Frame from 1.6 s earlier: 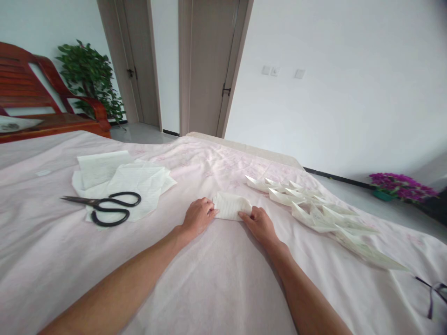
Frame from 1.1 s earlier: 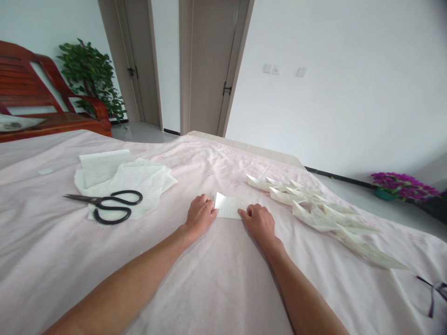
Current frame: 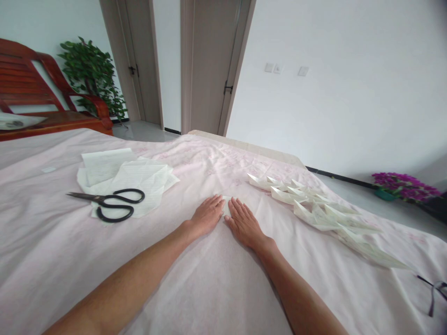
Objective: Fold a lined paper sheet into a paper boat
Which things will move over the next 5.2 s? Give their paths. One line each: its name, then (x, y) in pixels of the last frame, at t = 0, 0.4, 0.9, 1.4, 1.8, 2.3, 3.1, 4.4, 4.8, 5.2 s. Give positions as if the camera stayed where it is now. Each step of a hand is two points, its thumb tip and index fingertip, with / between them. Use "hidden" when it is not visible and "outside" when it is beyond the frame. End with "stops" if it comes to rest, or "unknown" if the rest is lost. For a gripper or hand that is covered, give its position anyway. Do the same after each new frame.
lined paper sheet: (228, 207) (228, 204) (234, 204) (237, 205) (236, 205) (235, 207) (232, 207) (232, 209) (233, 208) (237, 204)
left hand: (221, 211)/(226, 202) (227, 210)/(224, 197) (234, 201)/(227, 189) (237, 207)/(233, 193) (232, 213)/(231, 198) (226, 210)/(227, 198) (216, 204)/(215, 194) (225, 203)/(224, 196) (226, 201)/(225, 197) (227, 207)/(226, 199)
right hand: (227, 219)/(229, 203) (230, 214)/(235, 200) (238, 211)/(241, 199) (242, 211)/(245, 199) (240, 211)/(245, 199) (241, 215)/(246, 202) (251, 215)/(250, 204) (247, 217)/(248, 211) (253, 213)/(252, 212) (255, 210)/(256, 211)

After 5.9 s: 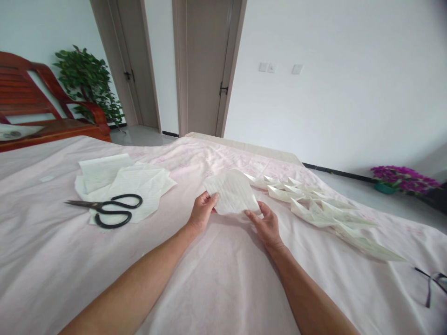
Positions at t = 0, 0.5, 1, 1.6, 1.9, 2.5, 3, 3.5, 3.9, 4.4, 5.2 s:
lined paper sheet: (232, 193) (233, 197) (229, 193) (231, 197) (231, 197) (228, 202) (228, 201) (228, 204) (229, 207) (233, 196) (228, 196)
left hand: (219, 196)/(221, 193) (223, 201)/(219, 192) (218, 198)/(214, 193) (207, 191)/(204, 188) (206, 195)/(204, 187) (211, 197)/(210, 195) (209, 196)/(207, 195) (212, 196)/(210, 195) (211, 194)/(211, 193) (226, 208)/(228, 202) (221, 201)/(222, 198)

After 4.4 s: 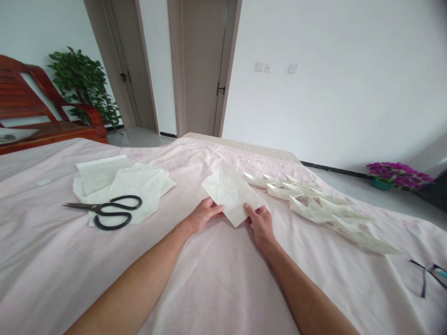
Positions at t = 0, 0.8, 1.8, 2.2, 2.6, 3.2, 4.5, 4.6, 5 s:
lined paper sheet: (233, 195) (228, 195) (226, 193) (226, 193) (226, 193) (226, 194) (230, 205) (230, 202) (234, 212)
left hand: (226, 206)/(228, 201) (221, 200)/(222, 197) (218, 198)/(220, 194) (219, 198)/(220, 195) (219, 198)/(220, 195) (218, 198)/(218, 194) (218, 200)/(221, 197) (217, 198)/(219, 197) (221, 197)/(220, 203)

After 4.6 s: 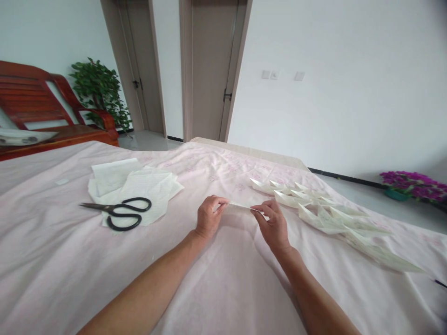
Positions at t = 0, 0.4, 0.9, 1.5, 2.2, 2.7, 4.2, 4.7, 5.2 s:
lined paper sheet: (238, 208) (242, 219) (239, 235) (235, 222) (237, 212) (239, 211) (248, 210) (243, 218) (235, 214)
left hand: (225, 204)/(227, 204) (230, 204)/(228, 210) (237, 213)/(237, 220) (221, 202)/(222, 207) (230, 206)/(228, 211) (229, 206)/(229, 213) (234, 214)/(230, 225) (237, 216)/(231, 223) (227, 204)/(221, 215)
right hand: (254, 210)/(252, 210) (257, 208)/(253, 210) (242, 214)/(241, 220) (251, 210)/(255, 224) (243, 210)/(244, 210) (258, 205)/(260, 216) (263, 207)/(261, 213) (255, 209)/(256, 217) (240, 217)/(239, 222)

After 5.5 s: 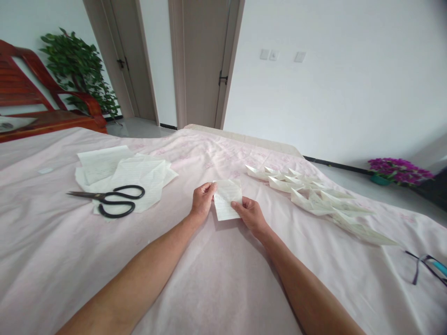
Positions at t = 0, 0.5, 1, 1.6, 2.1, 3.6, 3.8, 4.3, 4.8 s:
lined paper sheet: (228, 199) (226, 201) (222, 204) (227, 210) (237, 195) (228, 191) (229, 193) (233, 193) (225, 191)
left hand: (218, 185)/(213, 196) (214, 183)/(212, 193) (215, 184)/(214, 191) (220, 187)/(223, 187) (229, 210)/(230, 187) (223, 196)/(227, 195) (226, 201)/(228, 193) (224, 205)/(225, 202) (219, 198)/(216, 194)
right hand: (232, 202)/(231, 207) (231, 204)/(231, 211) (239, 197)/(234, 207) (238, 200)/(240, 191) (246, 197)/(249, 192) (234, 210)/(235, 216) (235, 206)/(239, 217) (238, 203)/(241, 210) (242, 211)/(239, 197)

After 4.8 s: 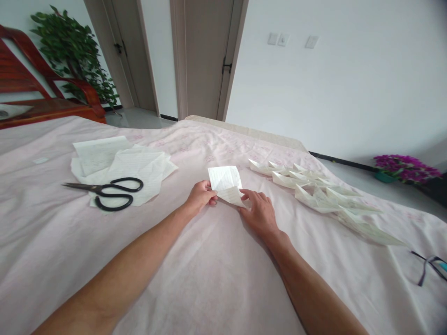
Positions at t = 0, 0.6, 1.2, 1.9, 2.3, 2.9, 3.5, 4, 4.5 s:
lined paper sheet: (227, 186) (226, 188) (225, 187) (224, 187) (223, 187) (225, 190) (235, 202) (235, 203) (236, 210)
left hand: (220, 193)/(217, 189) (216, 195)/(211, 186) (212, 195)/(209, 182) (231, 213)/(231, 198) (228, 218)/(230, 201) (228, 218)/(229, 203) (231, 223)/(233, 211) (228, 221)/(233, 212) (226, 217)/(232, 211)
right hand: (244, 207)/(241, 192) (253, 204)/(244, 194) (236, 200)/(231, 195) (235, 200)/(231, 193) (235, 205)/(229, 194) (240, 194)/(246, 181) (242, 188)/(243, 177) (232, 187)/(227, 178) (241, 194)/(231, 195)

